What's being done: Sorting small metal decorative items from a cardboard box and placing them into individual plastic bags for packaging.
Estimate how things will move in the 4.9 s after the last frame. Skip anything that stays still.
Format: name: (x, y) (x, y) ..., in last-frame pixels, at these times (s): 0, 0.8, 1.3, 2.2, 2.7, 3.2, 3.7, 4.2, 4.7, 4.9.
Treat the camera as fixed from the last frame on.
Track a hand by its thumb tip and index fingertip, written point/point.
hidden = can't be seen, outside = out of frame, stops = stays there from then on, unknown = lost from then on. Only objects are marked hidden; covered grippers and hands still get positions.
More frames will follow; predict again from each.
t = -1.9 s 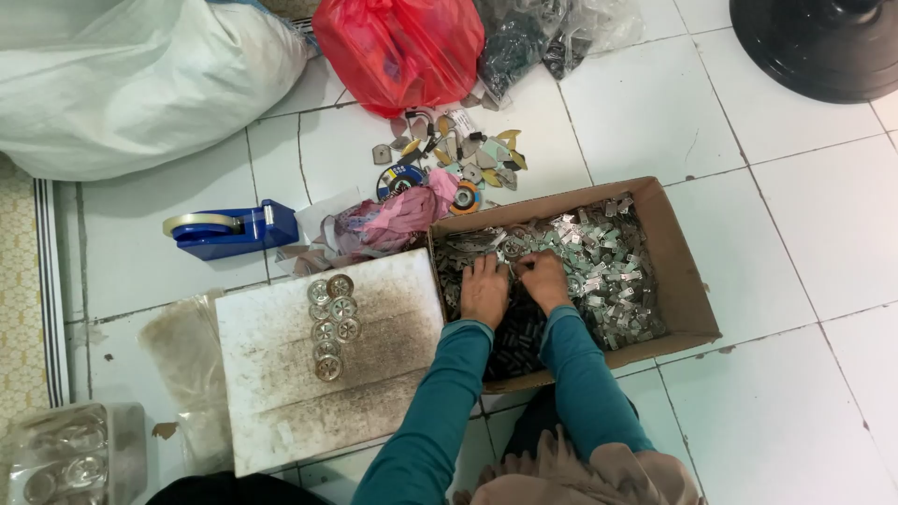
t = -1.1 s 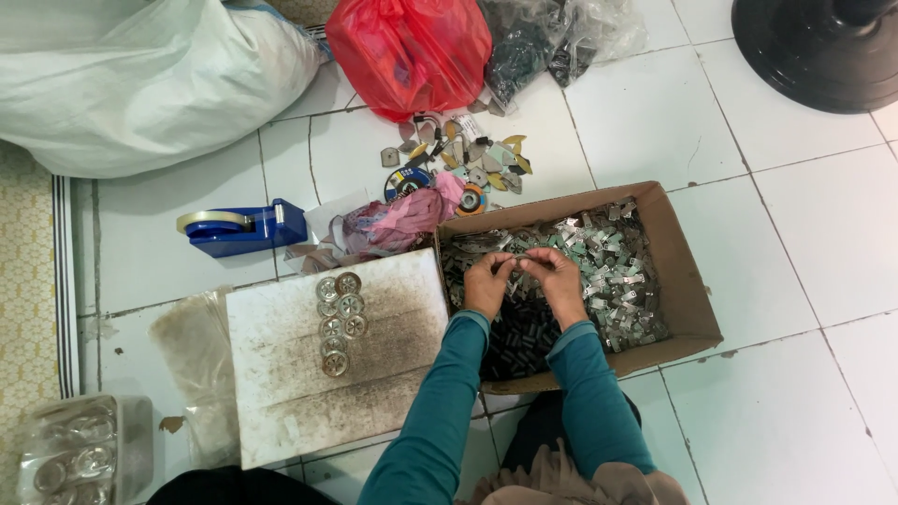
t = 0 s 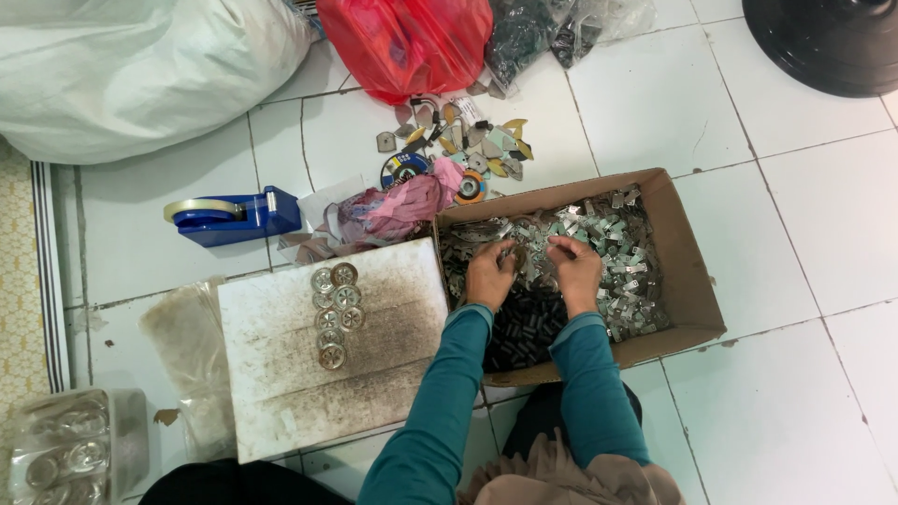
round metal ornament: hidden hidden hidden hidden hidden (527, 254) (507, 258) (439, 296) (354, 329) (349, 331)
left hand: (508, 252)/(512, 239) (510, 260)/(517, 252) (509, 265)/(515, 259) (514, 274)/(519, 272) (517, 269)/(519, 260) (513, 255)/(515, 248) (505, 250)/(503, 238) (432, 309)/(431, 285) (343, 347)/(342, 328) (339, 348)/(342, 333)
right hand: (547, 249)/(548, 238) (538, 266)/(552, 267) (538, 275)/(541, 274) (553, 286)/(554, 290) (537, 257)/(540, 256) (533, 250)/(537, 248) (515, 258)/(522, 251) (434, 302)/(441, 283) (352, 333)/(353, 321) (352, 335)/(354, 324)

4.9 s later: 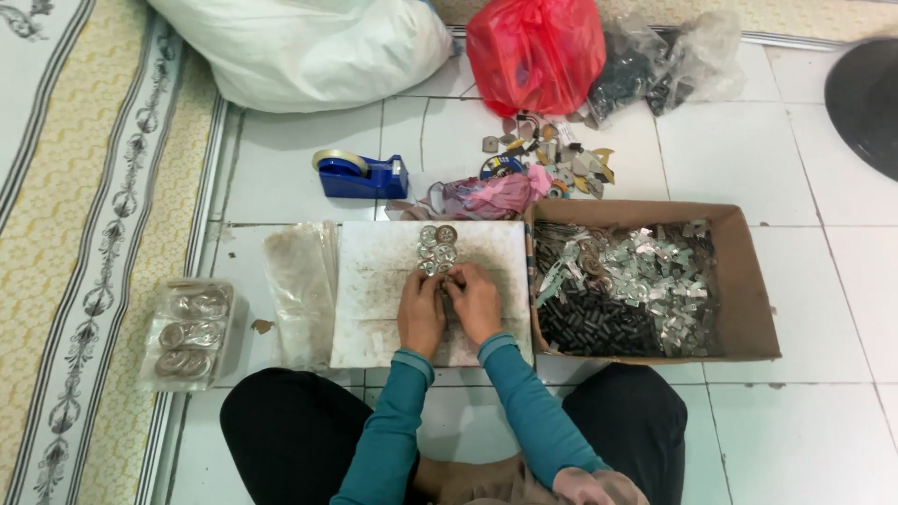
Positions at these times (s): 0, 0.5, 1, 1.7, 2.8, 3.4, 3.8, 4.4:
clear plastic bag: hidden hidden hidden hidden hidden (306, 287) (301, 294) (357, 335)
round metal ornament: hidden hidden hidden (563, 266) (441, 306) stops
left hand: (436, 290)/(441, 279) (593, 273)/(602, 267) (582, 280)/(587, 270) (549, 277)/(553, 253) (348, 317)/(346, 303) (289, 319)/(280, 326) (268, 318)/(277, 322) (319, 358)/(329, 335)
right hand: (447, 284)/(451, 274) (617, 263)/(621, 260) (593, 276)/(598, 267) (578, 262)/(573, 266) (446, 296)/(455, 293) (447, 300)/(458, 297) (448, 300)/(457, 297) (406, 381)/(394, 377)

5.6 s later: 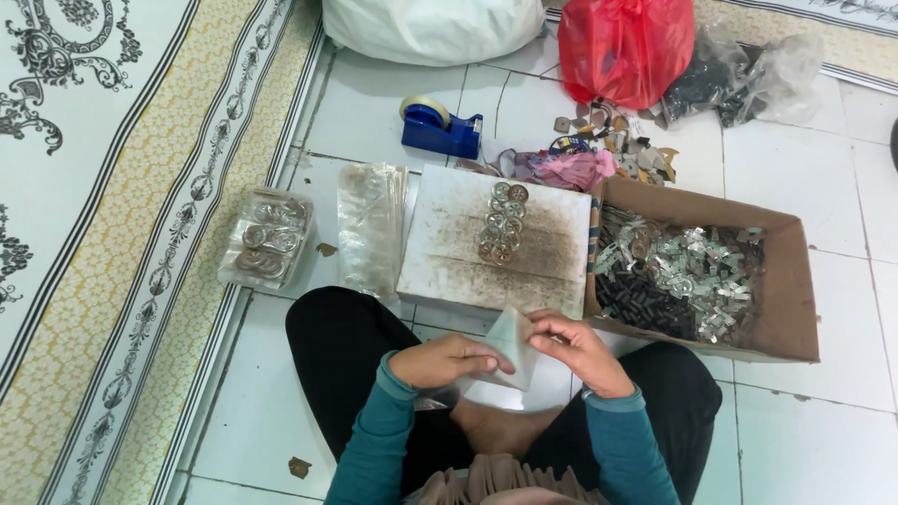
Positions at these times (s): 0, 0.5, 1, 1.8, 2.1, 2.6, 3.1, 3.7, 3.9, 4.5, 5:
clear plastic bag: (508, 348) (512, 362) (483, 334) (474, 318) (486, 319) (481, 315) (482, 299) (493, 277) (505, 275) (480, 233) (474, 227)
round metal ornament: (490, 236) (490, 236) (490, 236) (490, 236) (490, 236) (490, 236) (490, 236) (524, 225) (513, 238) hidden hidden
round metal ornament: (487, 251) (487, 251) (487, 251) (496, 254) (493, 288) hidden hidden hidden hidden hidden hidden
round metal ornament: (509, 241) (509, 241) (509, 241) (509, 241) (509, 241) (509, 241) (514, 238) (524, 225) (512, 238) hidden hidden
round metal ornament: (501, 254) (501, 254) (501, 254) (496, 254) (493, 288) hidden hidden hidden hidden hidden hidden
left hand: (500, 359)/(514, 367) (526, 342)/(516, 306) (459, 316)/(463, 287) (454, 301)/(456, 275) (470, 304)/(471, 276) (463, 301)/(471, 274) (457, 292)/(470, 271) (470, 270)/(475, 240) (486, 250)/(493, 219) (452, 224)/(463, 190) (447, 215)/(456, 182)
right hand: (530, 339)/(528, 341) (507, 345)/(511, 345) (515, 278)/(511, 273) (492, 263)/(503, 247) (484, 292)/(501, 261) (490, 298)/(487, 256) (509, 239)/(526, 214) (524, 229)/(534, 215) (509, 243)/(517, 228) (501, 228)/(500, 216) (485, 236)/(494, 221)

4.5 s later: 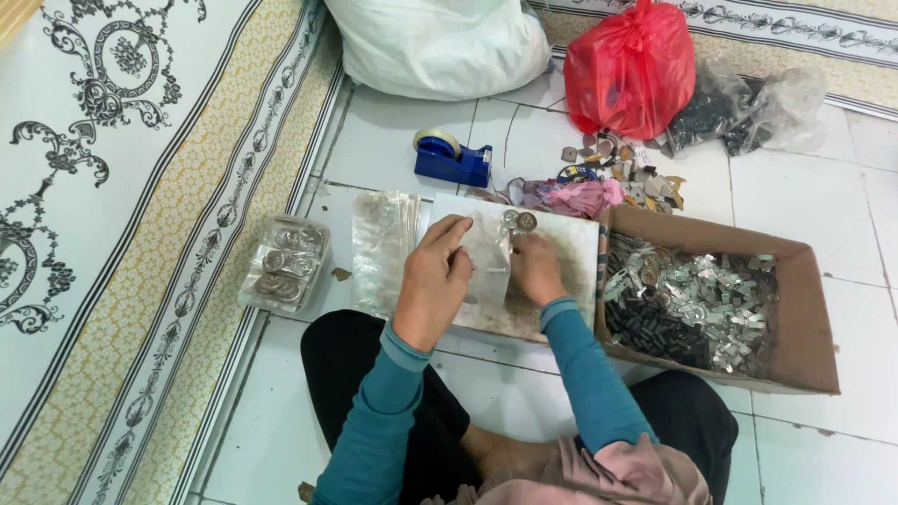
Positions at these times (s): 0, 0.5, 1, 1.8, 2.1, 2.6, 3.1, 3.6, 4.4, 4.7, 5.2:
clear plastic bag: (485, 260) (480, 253) (490, 253) (510, 256) (517, 270) (513, 256) (502, 248) (503, 246) (515, 240) (506, 239) (497, 235)
round metal ornament: (526, 222) (526, 222) (526, 222) (526, 222) (526, 222) (526, 222) (527, 224) (543, 207) hidden hidden hidden
round metal ornament: (511, 217) (511, 217) (511, 217) (511, 217) (511, 217) (511, 217) (511, 217) (511, 217) (511, 217) (518, 214) (532, 208)
round metal ornament: hidden hidden hidden hidden hidden hidden (522, 235) (543, 206) hidden hidden hidden
round metal ornament: (506, 232) (506, 232) (506, 232) (506, 232) (506, 232) (506, 232) (506, 232) (506, 232) (506, 232) (513, 226) (528, 215)
left hand: (459, 250)/(469, 218) (454, 242)/(463, 211) (463, 245)/(472, 214) (490, 255)/(496, 224) (500, 253)/(504, 221) (492, 246)/(497, 212) (471, 245)/(475, 210) (479, 246)/(483, 212) (495, 239)/(496, 205) (485, 241)/(487, 208) (475, 237)/(477, 205)
right hand: (509, 254)/(508, 243) (493, 262)/(502, 247) (499, 248)/(511, 237) (525, 226)/(534, 212) (512, 247)/(517, 219) (552, 198)/(548, 187) (515, 238)/(533, 211) (537, 208)/(544, 199) (540, 194)/(541, 180) (518, 222)/(515, 204) (520, 234)/(518, 222)

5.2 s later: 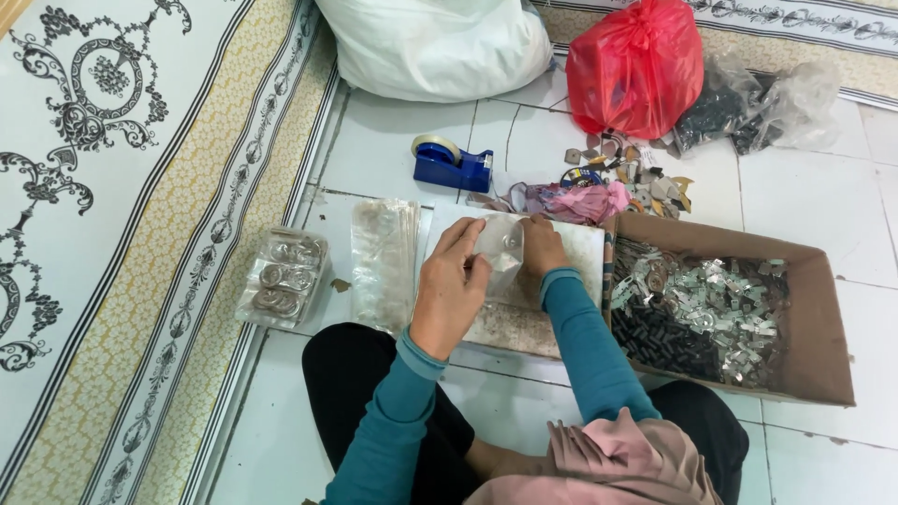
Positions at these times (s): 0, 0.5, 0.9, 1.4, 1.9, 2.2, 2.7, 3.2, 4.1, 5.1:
clear plastic bag: (500, 252) (509, 258) (505, 266) (499, 264) (525, 278) (558, 295) (556, 297) (567, 306) (578, 297) (516, 300)
left hand: (477, 255)/(478, 220) (487, 260)/(487, 225) (485, 256)/(484, 221) (474, 249)/(473, 213) (520, 340)/(495, 265) (548, 360)/(546, 317) (540, 362)/(542, 345) (551, 404)/(568, 341) (554, 391)/(551, 376) (481, 262)/(516, 249)
right hand: (522, 239)/(520, 226) (536, 216)/(556, 197) (494, 247)/(503, 209) (478, 274)/(483, 242) (542, 278)/(540, 274) (598, 265)/(591, 266) (571, 237)/(581, 205) (588, 278)/(610, 225) (620, 243)/(639, 209) (544, 374)/(516, 357)

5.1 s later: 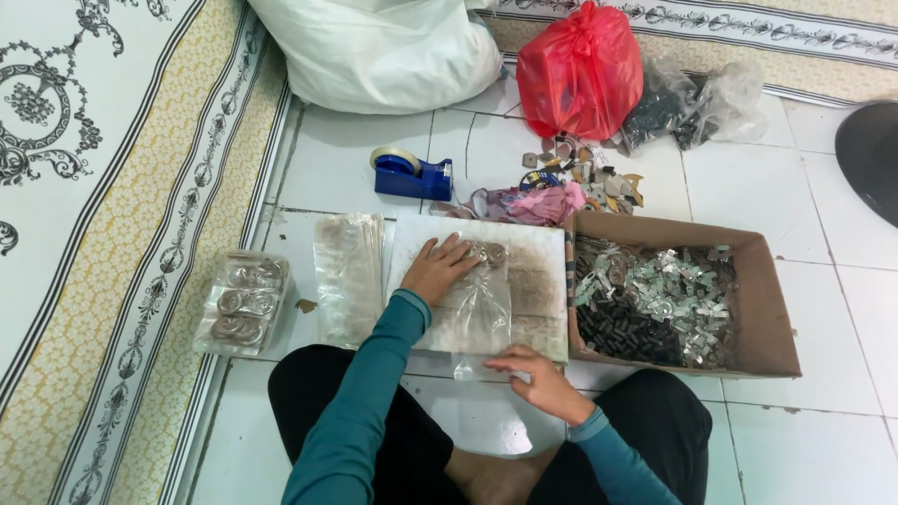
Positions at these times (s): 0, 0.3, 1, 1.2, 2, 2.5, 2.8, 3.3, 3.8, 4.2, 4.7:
clear plastic bag: (481, 306) (481, 313) (472, 310) (473, 310) (481, 305) (479, 312) (480, 306) (481, 296) (480, 296) (482, 284) (482, 287)
left hand: (445, 271)/(478, 256) (487, 271)/(494, 246) (477, 311)/(485, 281) (471, 322)/(479, 290) (447, 348)/(467, 333) (456, 365)/(471, 340) (460, 356)/(470, 345) (455, 321)/(451, 297) (460, 326)/(463, 305) (482, 348)/(481, 313) (477, 350)/(477, 314)
right hand: (512, 376)/(483, 362) (507, 286)/(501, 259) (477, 293)/(491, 260) (478, 294)/(492, 259) (482, 378)/(479, 334) (496, 364)/(480, 337) (489, 359)/(488, 343) (491, 334)/(501, 333) (490, 332)/(513, 308) (481, 339)/(487, 313) (479, 349)/(485, 315)

